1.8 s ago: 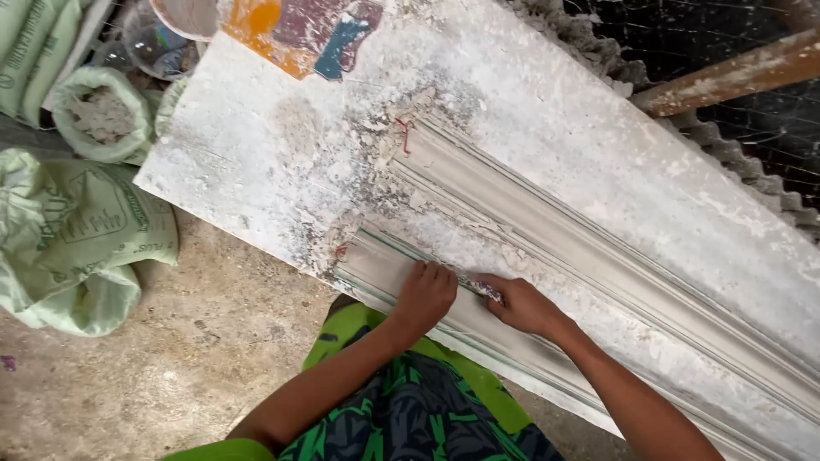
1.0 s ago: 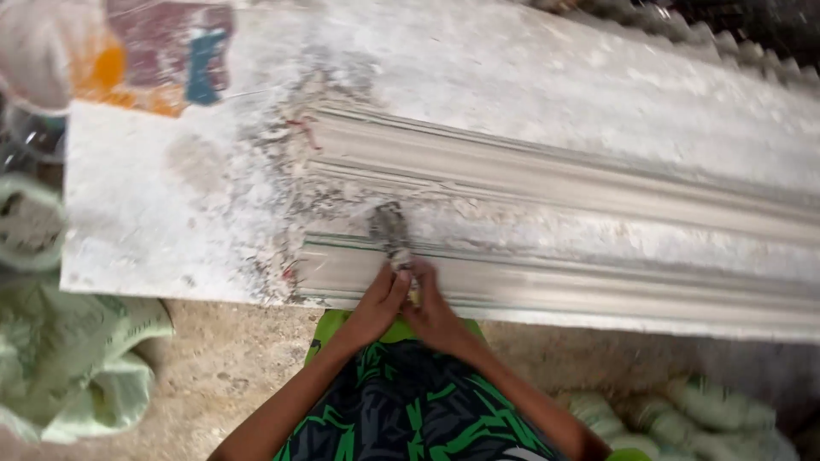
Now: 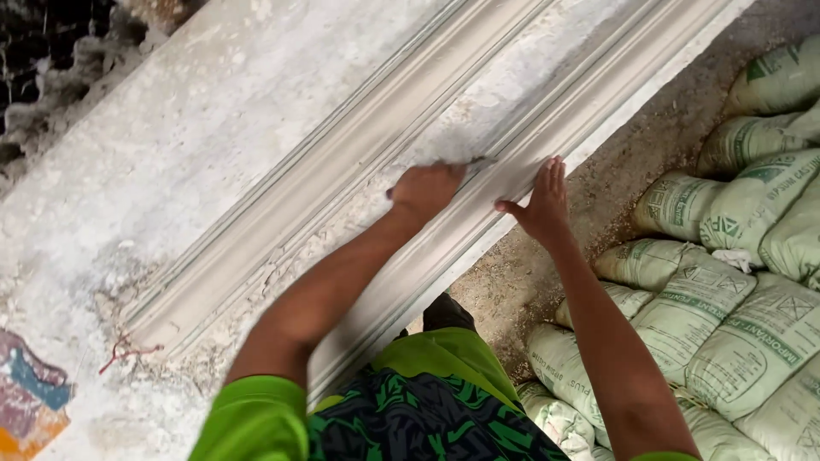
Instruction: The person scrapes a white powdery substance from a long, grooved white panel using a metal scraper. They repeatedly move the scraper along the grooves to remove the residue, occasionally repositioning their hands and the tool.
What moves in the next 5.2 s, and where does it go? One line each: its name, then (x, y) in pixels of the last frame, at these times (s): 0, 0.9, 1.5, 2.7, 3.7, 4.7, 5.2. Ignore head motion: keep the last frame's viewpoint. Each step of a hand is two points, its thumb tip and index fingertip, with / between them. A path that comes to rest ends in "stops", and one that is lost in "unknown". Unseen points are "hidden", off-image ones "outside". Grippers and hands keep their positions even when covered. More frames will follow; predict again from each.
metal scraper with patterned handle: (459, 170) (622, 23) outside outside outside (662, 248) (514, 277)
left hand: (447, 184)/(454, 180) (619, 34)/(606, 39) outside outside outside (695, 240)/(663, 254) (543, 272)/(515, 279)
right hand: (490, 210)/(549, 163) (627, 132)/(643, 84) (701, 27)/outside outside outside (684, 26)/(653, 35) (460, 111)/(439, 105)

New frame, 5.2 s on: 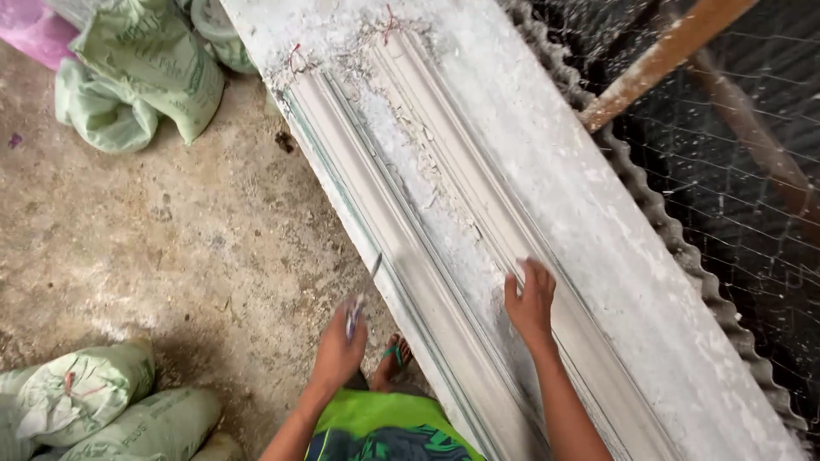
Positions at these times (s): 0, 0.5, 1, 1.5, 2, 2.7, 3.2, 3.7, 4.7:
metal scraper with patterned handle: (363, 295) (351, 110) (344, 57) (346, 53) (346, 48) (346, 55) (408, 123) (479, 222) (462, 179)
long grooved white molding panel: (538, 288) (538, 288) (538, 288) (448, 67) (450, 58) (483, 75) (571, 240) stops
left hand: (362, 320)/(358, 298) (349, 128)/(346, 112) (344, 77)/(337, 59) (345, 71)/(338, 53) (345, 67)/(338, 48) (344, 76)/(338, 58) (402, 144)/(398, 125) (472, 259)/(473, 230) (468, 210)/(460, 192)
right hand: (510, 276)/(516, 262) (473, 177)/(477, 166) (385, 40)/(389, 30) (375, 29)/(387, 35) (375, 20)/(390, 26) (444, 44)/(444, 29) (530, 222)/(543, 208) stops

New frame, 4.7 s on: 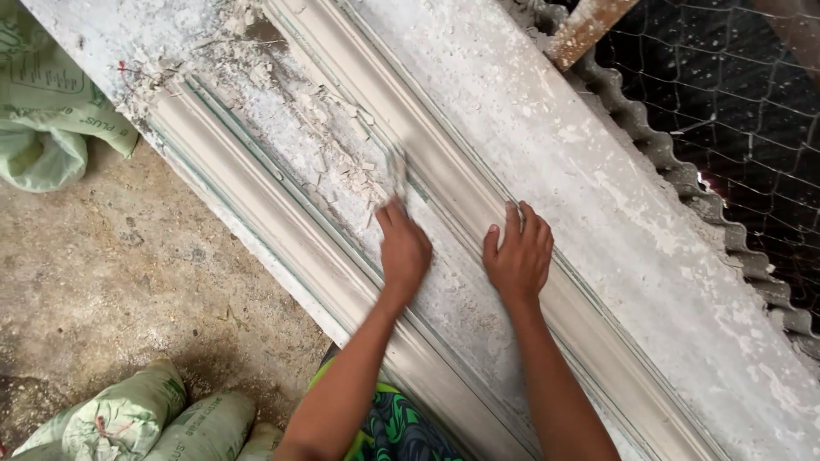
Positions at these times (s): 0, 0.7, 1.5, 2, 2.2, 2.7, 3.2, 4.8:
metal scraper with patterned handle: (397, 186) (265, 27) (365, 148) (505, 306) (511, 306) outside outside outside
left hand: (412, 226)/(399, 203) (271, 39)/(262, 35) (330, 148)/(348, 153) (472, 306)/(489, 306) (478, 307)/(491, 305) outside outside outside
right hand: (496, 226)/(509, 206) (494, 226)/(507, 203) (467, 354)/(514, 363) (440, 406)/(510, 455) (448, 414)/outside outside outside outside

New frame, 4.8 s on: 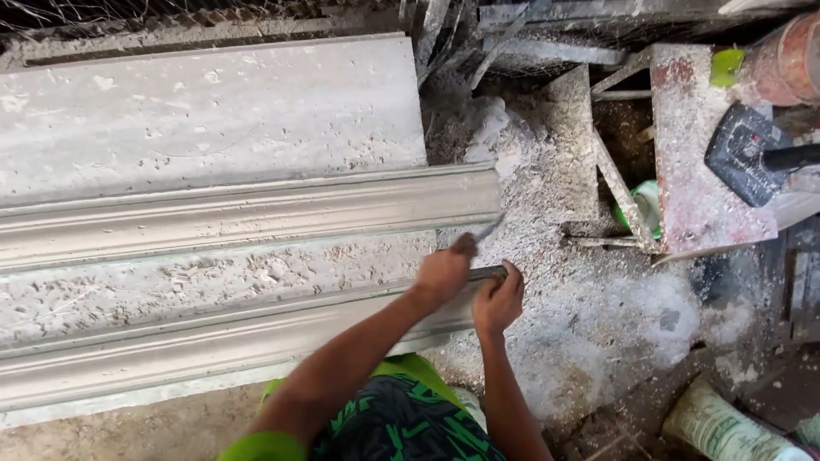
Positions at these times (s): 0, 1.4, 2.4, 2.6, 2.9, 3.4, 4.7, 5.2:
metal scraper with patterned handle: (477, 237) (107, 419) outside outside outside outside outside outside
long grooved white molding panel: (192, 222) (192, 222) (192, 222) (192, 222) (192, 222) outside outside outside
left hand: (468, 262)/(471, 260) (115, 444)/(100, 418) outside outside outside outside outside outside
right hand: (499, 278)/(503, 262) (325, 246)/(328, 231) outside outside outside outside outside outside

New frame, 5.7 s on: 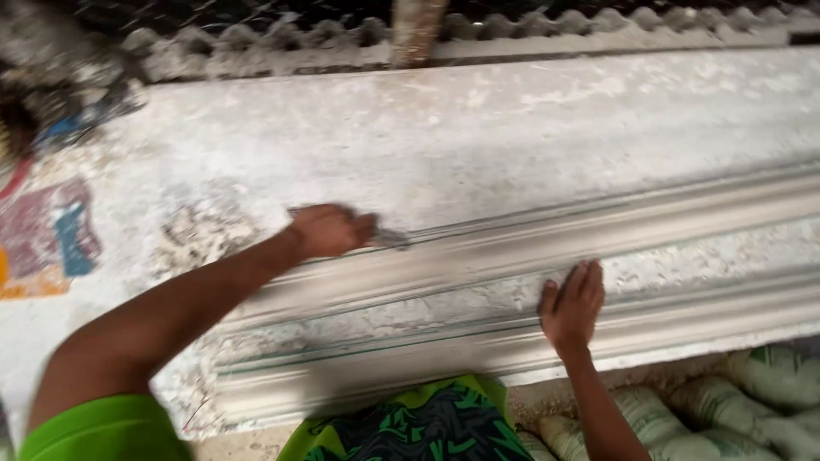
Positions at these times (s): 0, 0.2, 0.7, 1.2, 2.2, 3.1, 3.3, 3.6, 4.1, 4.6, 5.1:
metal scraper with patterned handle: (372, 234) (526, 207) (547, 200) (666, 193) outside outside outside outside outside outside outside
left hand: (366, 240)/(367, 226) (510, 207)/(513, 202) (546, 212)/(541, 193) (677, 197)/(654, 180) outside outside outside outside outside outside (614, 459)/outside
right hand: (549, 280)/(583, 261) (552, 279)/(585, 259) (557, 280)/(591, 258) (769, 281)/(797, 259) outside outside outside outside outside outside (684, 400)/(668, 390)

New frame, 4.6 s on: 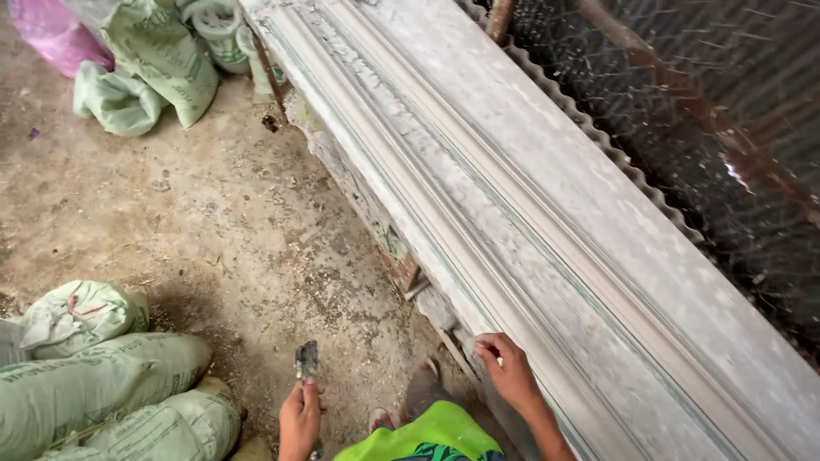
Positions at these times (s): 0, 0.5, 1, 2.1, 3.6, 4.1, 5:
metal scraper with patterned handle: (306, 378) (325, 213) (379, 55) outside (437, 66) (411, 41) (493, 125)
left hand: (312, 380)/(325, 394) (326, 202)/(321, 225) (362, 34)/(367, 54) outside (418, 63)/(432, 66) (395, 37)/(403, 43) (480, 121)/(491, 125)
right hand: (479, 349)/(475, 341) (403, 180)/(402, 191) (378, 62)/(382, 56) outside (431, 131)/(452, 136) (434, 141)/(456, 141) (436, 146)/(461, 141)

